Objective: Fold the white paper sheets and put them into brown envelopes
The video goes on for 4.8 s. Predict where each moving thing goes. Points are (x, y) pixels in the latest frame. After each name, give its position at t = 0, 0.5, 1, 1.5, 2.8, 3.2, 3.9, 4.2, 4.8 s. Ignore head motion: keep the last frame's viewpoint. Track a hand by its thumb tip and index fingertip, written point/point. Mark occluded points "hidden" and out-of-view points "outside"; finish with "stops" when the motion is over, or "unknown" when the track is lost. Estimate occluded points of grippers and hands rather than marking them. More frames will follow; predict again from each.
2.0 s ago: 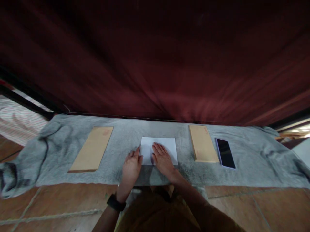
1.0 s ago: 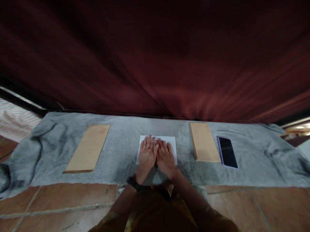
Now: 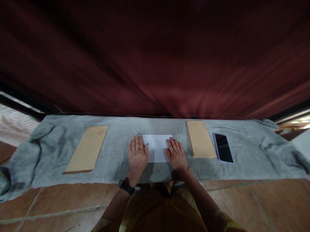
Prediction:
white paper sheet: (155, 148) (155, 148) (155, 148) (155, 148) (155, 149) (156, 149) (164, 137) (161, 144) (158, 148)
left hand: (147, 147)/(142, 137) (161, 149)/(159, 139) (151, 149)/(148, 139) (148, 149)/(147, 140) (137, 157)/(133, 151) (142, 157)/(140, 155) (145, 154)/(147, 154) (149, 154)/(148, 153) (140, 158)/(139, 151)
right hand: (167, 150)/(168, 141) (168, 150)/(168, 141) (168, 151)/(168, 141) (151, 152)/(150, 144) (158, 168)/(154, 157) (155, 166)/(154, 155) (169, 149)/(164, 146) (166, 155)/(158, 150) (172, 165)/(167, 160)

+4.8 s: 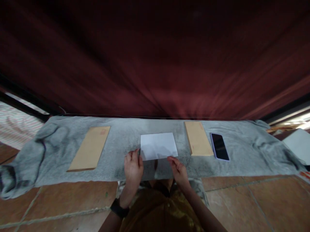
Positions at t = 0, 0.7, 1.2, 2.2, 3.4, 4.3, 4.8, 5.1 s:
left hand: (141, 156)/(141, 150) (154, 160)/(153, 150) (146, 160)/(143, 151) (149, 150)/(146, 141) (151, 164)/(150, 162) (149, 163)/(145, 164) (147, 161)/(142, 161) (145, 160)/(140, 156)
right hand: (171, 162)/(167, 158) (165, 162)/(163, 151) (172, 162)/(173, 151) (165, 146)/(164, 139) (166, 165)/(162, 157) (164, 170)/(160, 162) (176, 166)/(173, 157) (179, 165)/(178, 155)

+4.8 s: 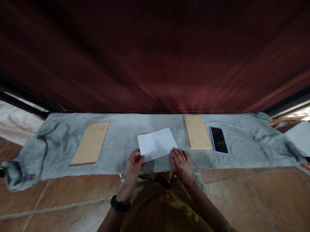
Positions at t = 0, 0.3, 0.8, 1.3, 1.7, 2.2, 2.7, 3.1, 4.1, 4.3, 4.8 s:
white paper sheet: (157, 144) (157, 144) (157, 144) (157, 143) (157, 144) (157, 143) (157, 145) (157, 144) (167, 140) stops
left hand: (146, 155)/(141, 155) (144, 154)/(139, 150) (162, 166)/(161, 154) (155, 170)/(150, 157) (164, 168)/(161, 156) (158, 174)/(156, 158) (149, 168)/(147, 158) (144, 157)/(140, 149) (162, 152)/(164, 144) (163, 151)/(164, 144) (159, 139)/(158, 131)
right hand: (174, 160)/(171, 151) (177, 158)/(176, 149) (167, 163)/(164, 154) (172, 161)/(170, 151) (165, 163)/(162, 154) (173, 161)/(170, 151) (167, 165)/(164, 155) (166, 165)/(162, 155) (179, 161)/(180, 149) (176, 161)/(175, 149) (172, 160)/(170, 151)

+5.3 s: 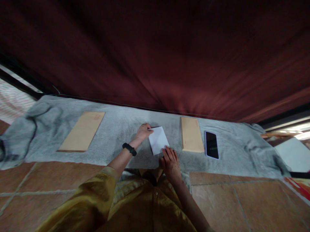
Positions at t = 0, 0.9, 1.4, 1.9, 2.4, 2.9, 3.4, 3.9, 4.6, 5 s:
white paper sheet: (158, 140) (151, 140) (151, 141) (151, 141) (151, 141) (151, 140) (151, 141) (152, 141) (152, 143) (154, 144)
left hand: (153, 132)/(151, 131) (143, 144)/(140, 144) (154, 159)/(153, 146) (148, 164)/(146, 150) (154, 154)/(156, 143) (155, 149)/(157, 139) (157, 149)/(157, 140) (146, 148)/(144, 138) (142, 151)/(148, 143) (151, 153)/(155, 142)
right hand: (163, 159)/(162, 150) (149, 156)/(148, 146) (151, 158)/(149, 147) (159, 158)/(160, 146) (160, 157)/(160, 147) (157, 145)/(157, 137) (160, 142)/(160, 134) (162, 140)/(163, 132) (164, 136)/(164, 135) (164, 136)/(164, 133)

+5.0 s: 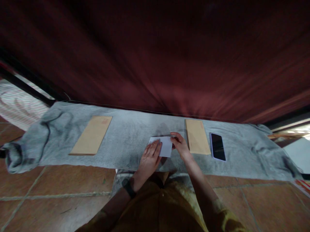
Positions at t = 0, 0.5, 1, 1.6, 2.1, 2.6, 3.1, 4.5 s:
white paper sheet: (161, 146) (159, 140) (164, 143) (165, 144) stops
left hand: (159, 156)/(162, 144) (155, 140)/(158, 139) (154, 147)/(151, 141) (152, 150)/(153, 144) (158, 159)/(159, 153) (159, 166)/(158, 154) (156, 163)/(155, 153) (86, 130)/(84, 134)
right hand: (171, 138)/(170, 135) (172, 142)/(170, 140) (174, 144)/(173, 143) (163, 158)/(161, 148) (161, 163)/(158, 152) (162, 163)/(160, 154) (172, 165)/(171, 154) (173, 168)/(173, 157)

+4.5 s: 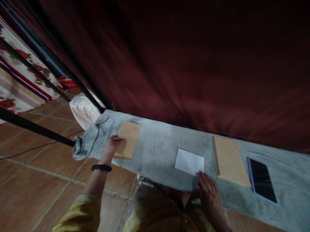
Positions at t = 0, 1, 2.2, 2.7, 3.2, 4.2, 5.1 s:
brown envelope: (126, 140) (160, 157) (165, 167) (164, 165) (163, 166) (161, 160) (156, 154)
left hand: (124, 134)/(122, 137) (158, 162)/(156, 163) (166, 181)/(175, 159) (168, 175)/(176, 157) (165, 175)/(174, 158) (161, 168)/(168, 148) (156, 162)/(165, 145)
right hand: (199, 189)/(199, 176) (173, 166)/(170, 161) (182, 172)/(179, 167) (193, 171)/(187, 166) (182, 176)/(174, 166) (204, 169)/(206, 164) (198, 166)/(203, 166)

